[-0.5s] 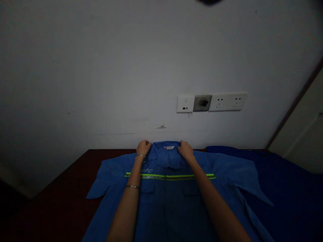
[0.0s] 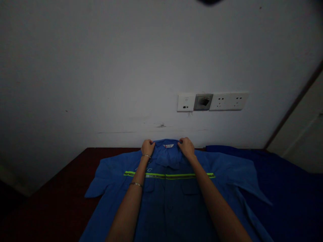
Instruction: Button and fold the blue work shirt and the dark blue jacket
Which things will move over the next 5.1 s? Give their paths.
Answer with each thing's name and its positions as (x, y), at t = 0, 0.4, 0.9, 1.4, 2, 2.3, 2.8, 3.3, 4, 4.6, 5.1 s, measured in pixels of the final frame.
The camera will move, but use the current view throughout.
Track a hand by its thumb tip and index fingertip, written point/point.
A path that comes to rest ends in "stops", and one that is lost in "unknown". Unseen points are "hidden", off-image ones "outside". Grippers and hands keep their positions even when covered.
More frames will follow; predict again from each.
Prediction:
blue work shirt with reflective stripe: (170, 192) (170, 192) (170, 192) (169, 196) (169, 196) (169, 196) (170, 201) (172, 200) (171, 199) (171, 204) (172, 204)
left hand: (154, 143)/(153, 143) (153, 139)/(152, 140) (153, 141)/(153, 140) (146, 141)/(148, 139) (141, 132)/(144, 129) (121, 141)/(124, 141) (98, 164)/(99, 160) (100, 162)/(99, 162) (103, 161)/(104, 160) (129, 143)/(131, 141) unknown
right hand: (180, 142)/(180, 142) (181, 140)/(181, 140) (179, 141)/(181, 140) (182, 139)/(184, 138) (173, 131)/(170, 126) (143, 154)/(140, 151) (87, 209)/(87, 201) (82, 209)/(82, 208) (83, 202)/(83, 202) (108, 189)/(110, 185) (131, 213)/(132, 202)

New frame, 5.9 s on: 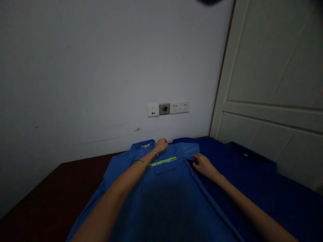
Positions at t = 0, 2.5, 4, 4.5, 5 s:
blue work shirt with reflective stripe: (151, 191) (151, 195) (147, 200) stops
right hand: (194, 163)/(190, 158) (177, 183)/(168, 180) (182, 179)/(174, 178) (166, 175)/(162, 168) (160, 173)/(157, 167)

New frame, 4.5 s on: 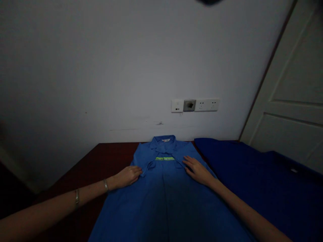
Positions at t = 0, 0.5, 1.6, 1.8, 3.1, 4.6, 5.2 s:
right hand: (187, 169)/(182, 162) (180, 167)/(177, 160) (174, 163)/(171, 164) (173, 165)/(170, 165) (184, 163)/(187, 155) (182, 169)/(180, 159) (169, 170)/(168, 161)

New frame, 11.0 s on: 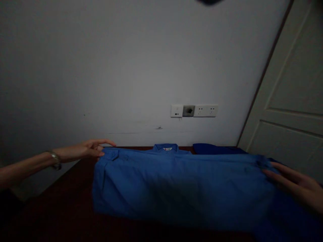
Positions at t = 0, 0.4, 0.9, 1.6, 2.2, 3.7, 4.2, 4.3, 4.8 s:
blue work shirt with reflective stripe: (179, 188) (169, 178) (167, 178) (168, 175) (167, 175) (166, 189) (167, 191) (167, 190) (167, 195)
left hand: (105, 154)/(115, 149) (130, 152)/(132, 152) (131, 154)/(134, 154) (128, 158)/(126, 160) (117, 191)/(113, 193) (102, 188)/(99, 193) (94, 206)/(91, 208) (95, 204)/(92, 206) (88, 207)/(89, 203)

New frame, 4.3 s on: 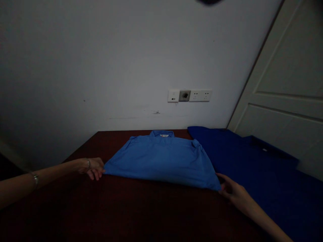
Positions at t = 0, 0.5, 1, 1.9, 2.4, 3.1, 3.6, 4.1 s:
blue work shirt with reflective stripe: (164, 159) (164, 163) (163, 163) (163, 165) (163, 165) (164, 158) (189, 130) (253, 163)
left hand: (105, 171)/(102, 173) (100, 173)/(100, 171) (126, 144)/(123, 147) (145, 145)/(146, 138) (137, 143)/(138, 141) (135, 135)/(137, 134) (150, 101)/(151, 101) (199, 93)/(203, 92)
right hand: (220, 191)/(216, 175) (230, 196)/(218, 184) (207, 155)/(205, 151) (181, 146)/(181, 139) (182, 145)/(182, 137) (186, 137)/(187, 137) (219, 116)/(221, 115) unknown

